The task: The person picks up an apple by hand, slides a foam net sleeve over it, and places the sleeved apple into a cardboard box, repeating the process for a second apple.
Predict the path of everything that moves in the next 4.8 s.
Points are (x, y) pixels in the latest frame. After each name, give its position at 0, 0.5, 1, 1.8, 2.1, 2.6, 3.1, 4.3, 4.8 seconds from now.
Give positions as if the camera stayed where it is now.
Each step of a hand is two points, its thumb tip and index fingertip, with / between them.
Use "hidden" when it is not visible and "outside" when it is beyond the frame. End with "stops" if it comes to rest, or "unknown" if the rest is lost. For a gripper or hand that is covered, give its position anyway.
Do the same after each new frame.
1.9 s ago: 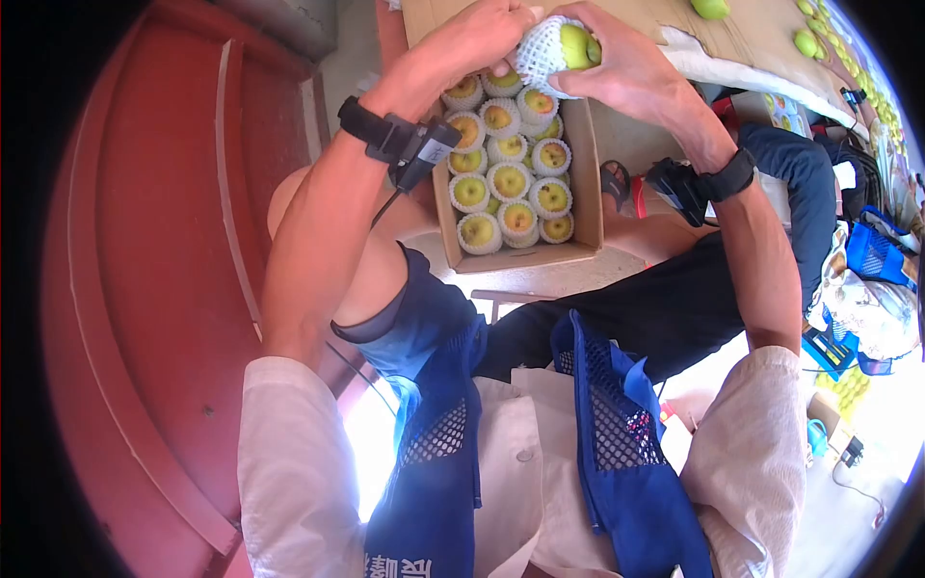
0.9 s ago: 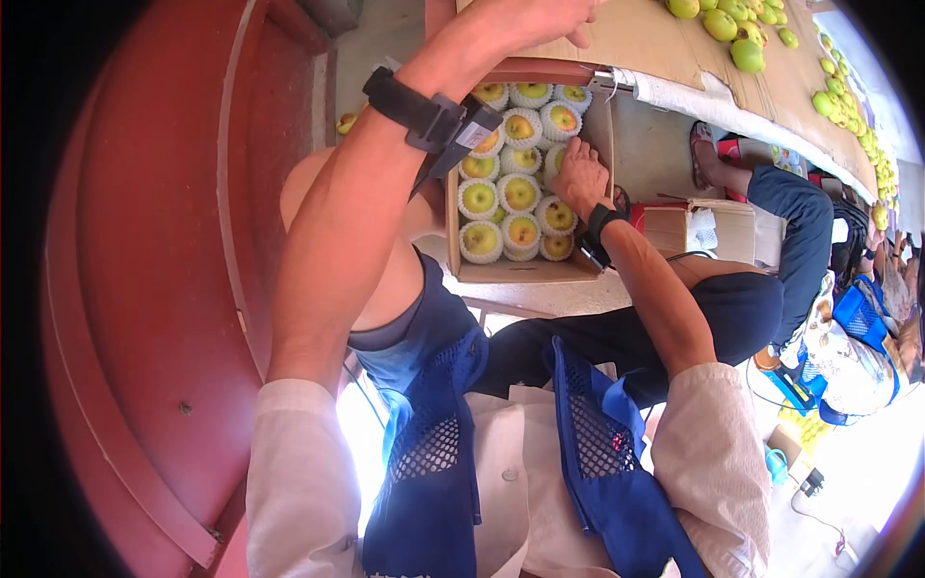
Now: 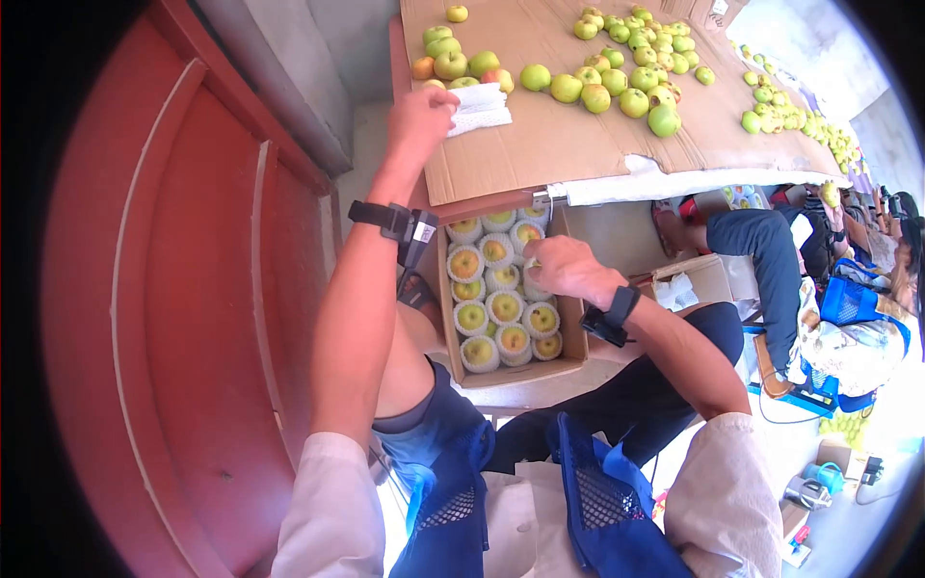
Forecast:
white foam net sleeve: (481, 117) (492, 117) (533, 120) (551, 135) (547, 132) (543, 135) (544, 148) (579, 156) (565, 146)
left hand: (454, 103)/(454, 98) (469, 133)/(466, 119) (503, 132)/(502, 119) (546, 136)/(542, 124) (538, 132)/(533, 121) (532, 137)/(530, 124) (542, 136)/(537, 138) (556, 134)/(568, 130) (559, 127)/(572, 125)
right hand: (535, 271)/(537, 261) (545, 226)/(541, 211) (555, 167)/(551, 155) (566, 128)/(562, 126) (562, 128)/(565, 123) (561, 130)/(571, 112) (554, 141)/(558, 128) (580, 130)/(569, 125) (581, 127)/(571, 126)

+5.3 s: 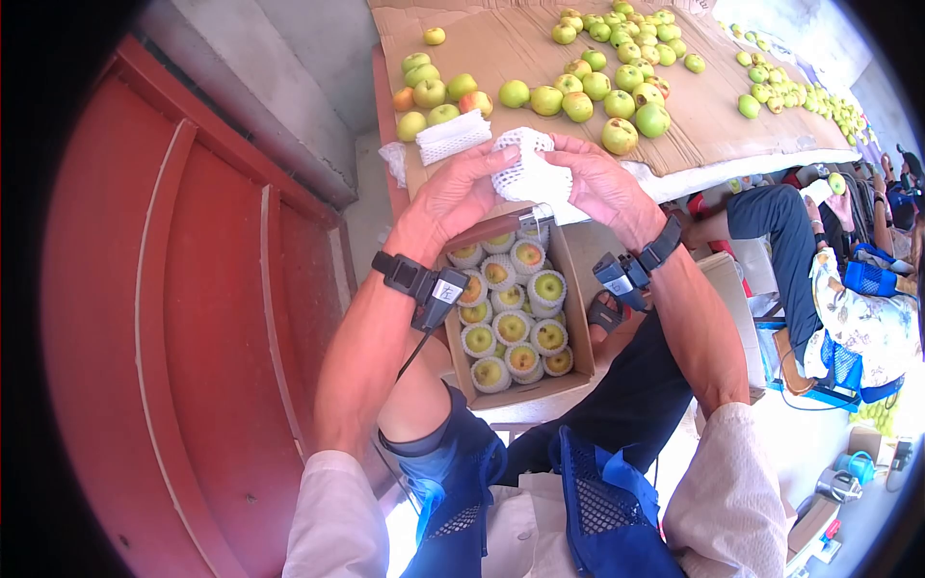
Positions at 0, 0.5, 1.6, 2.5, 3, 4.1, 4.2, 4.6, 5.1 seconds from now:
left hand: (513, 149)/(530, 141) (507, 151)/(505, 138) (503, 153)/(493, 147) (524, 181)/(507, 150) (500, 151)/(514, 150) (487, 142)/(498, 125) (484, 139)/(494, 122) (500, 149)/(534, 141) (486, 138)/(508, 118)
right hand: (543, 152)/(521, 142) (531, 160)/(535, 152) (545, 164)/(538, 152) (550, 165)/(551, 147) (550, 175)/(543, 156) (574, 141)/(543, 133) (569, 148)/(536, 141) (577, 144)/(549, 137) (560, 154)/(546, 154)

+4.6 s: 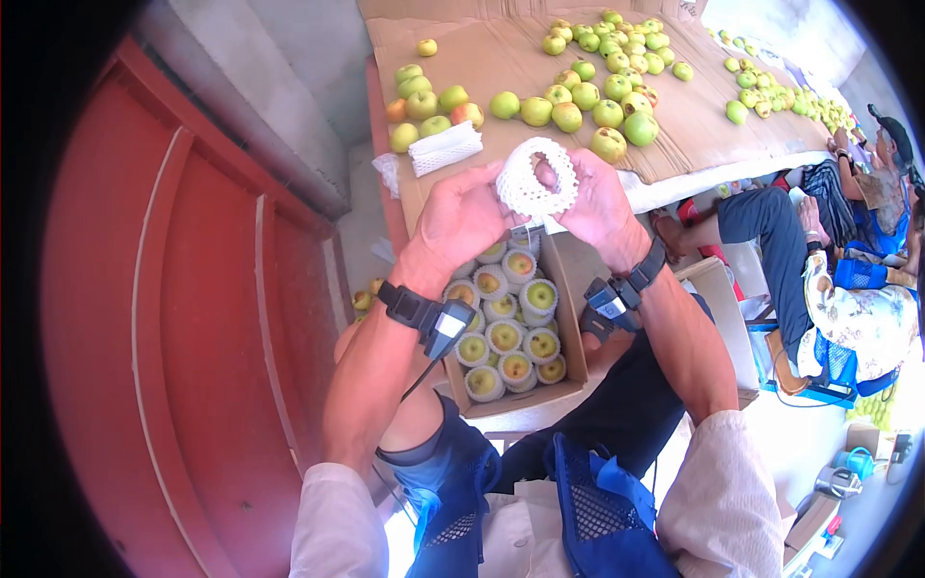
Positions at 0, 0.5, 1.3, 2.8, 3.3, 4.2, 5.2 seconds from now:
white foam net sleeve: (536, 178) (511, 164) (460, 141) (499, 155) (518, 168) (534, 174) (541, 179)
blemished yellow-green apple: (608, 144) (608, 144) (588, 133) (534, 191) (534, 191) (534, 191) (540, 175)
left hand: (492, 160)/(525, 151) (479, 149)/(500, 129) (427, 132)/(449, 111) (492, 148)/(502, 139) (475, 135)/(491, 135) (510, 148)/(524, 138) (518, 154)/(516, 167)
right hand: (566, 155)/(540, 148) (550, 164)/(537, 165) (594, 129)/(592, 130) (515, 158)/(520, 142) (556, 154)/(541, 142) (553, 147)/(542, 153) (547, 150)/(548, 157)

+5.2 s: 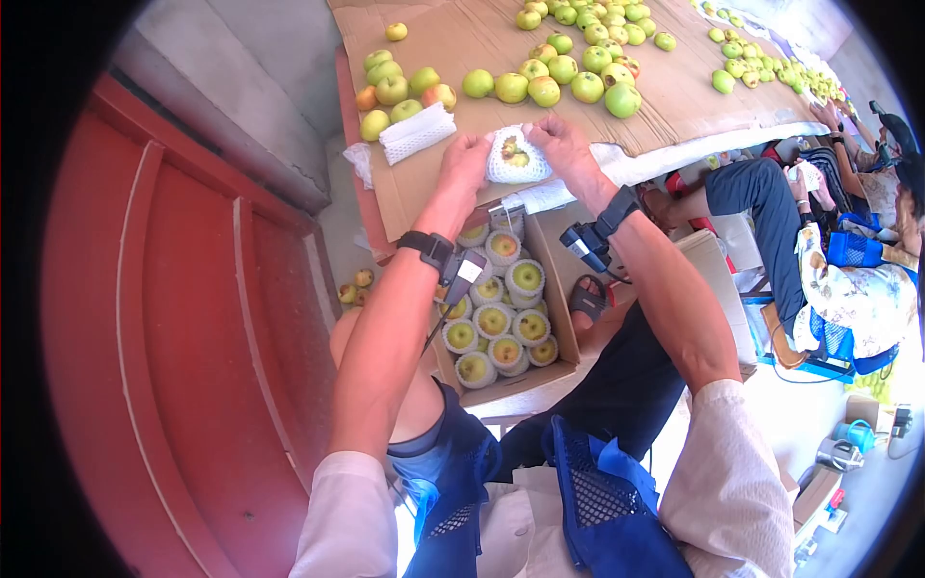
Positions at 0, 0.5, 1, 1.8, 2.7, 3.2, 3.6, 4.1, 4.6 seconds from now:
white foam net sleeve: (517, 158) (514, 160) (512, 151) (498, 139) (469, 156) (485, 219) (487, 258) (462, 316) (446, 310)
blemished yellow-green apple: (516, 153) (513, 154) (509, 147) (497, 136) (465, 148) (489, 215) (496, 255) (463, 316) (446, 310)
left hand: (491, 133)/(490, 146) (482, 136)/(487, 147) (474, 128)/(480, 141) (446, 120)/(462, 124) (420, 126)/(439, 120) (456, 166)/(485, 183) (438, 178)/(438, 196) (376, 171)/(385, 178) (360, 165)/(371, 176)
right hand: (523, 127)/(524, 134) (530, 125)/(524, 134) (527, 111)/(524, 119) (516, 88)/(508, 92) (512, 97)/(501, 103) (471, 256)/(469, 190) (489, 286)/(479, 232) (465, 335)/(459, 300) (450, 328)/(443, 297)

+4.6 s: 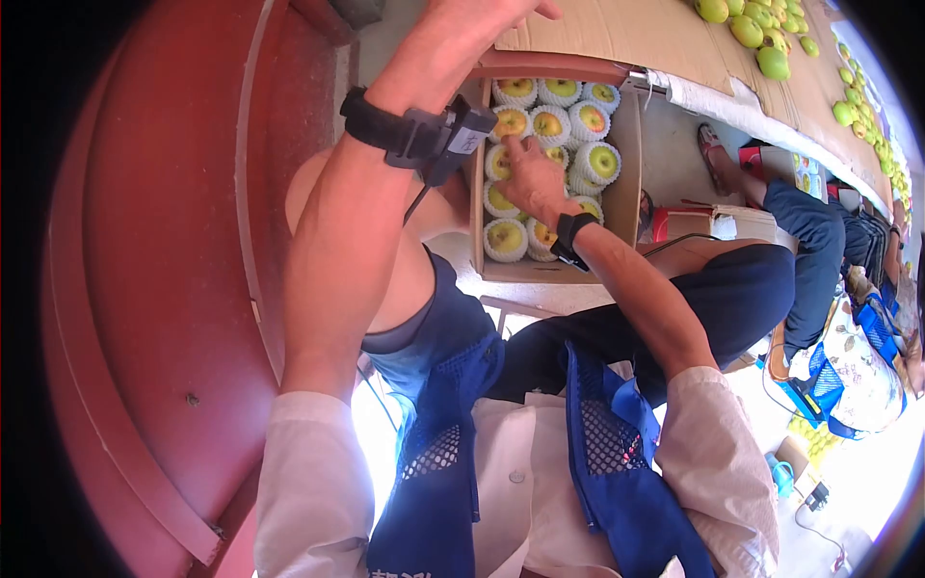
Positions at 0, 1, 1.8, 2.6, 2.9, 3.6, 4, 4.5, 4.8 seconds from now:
white foam net sleeve: hidden outside outside outside outside (712, 3) (733, 20) (719, 1) (716, 6)
left hand: outside outside outside outside outside outside (739, 36)/(733, 7) (712, 2)/outside outside
right hand: (504, 184)/(509, 144) (583, 155)/(584, 139) (622, 89)/(621, 74) (678, 55)/(665, 51) (713, 12)/(687, 16) (735, 25)/(707, 8) (737, 23)/(735, 14) (732, 26)/(743, 13) (750, 18)/(732, 11)

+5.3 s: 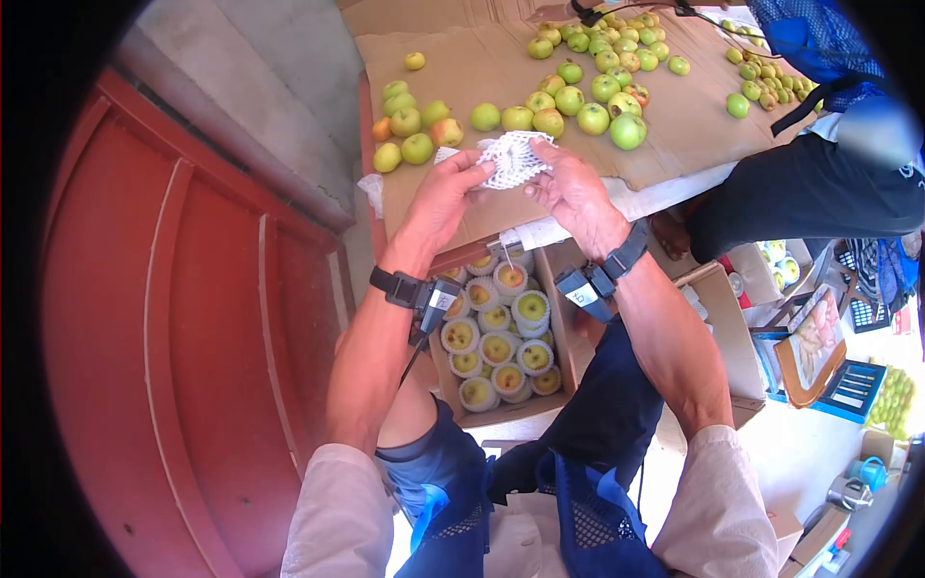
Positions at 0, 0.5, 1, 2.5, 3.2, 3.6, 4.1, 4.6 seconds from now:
white foam net sleeve: (513, 159) (508, 165) (498, 171) (519, 166) (418, 153) (410, 154) stops
large green apple: (627, 131) (627, 131) (627, 131) (627, 131) (627, 131) (619, 131) (597, 132) (551, 145)
left hand: (489, 165)/(494, 157) (472, 150)/(490, 144) (469, 145)/(492, 141) (497, 155)/(502, 153) (398, 142)/(403, 129) (387, 144)/(394, 129) (388, 142)/(397, 126) (385, 141)/(388, 127)
right hand: (537, 142)/(524, 144) (534, 139)/(518, 141) (525, 145)/(512, 155) (534, 159)/(527, 156) (574, 147)/(587, 146) (603, 135)/(637, 118) (617, 120)/(586, 123) (566, 143)/(542, 131)

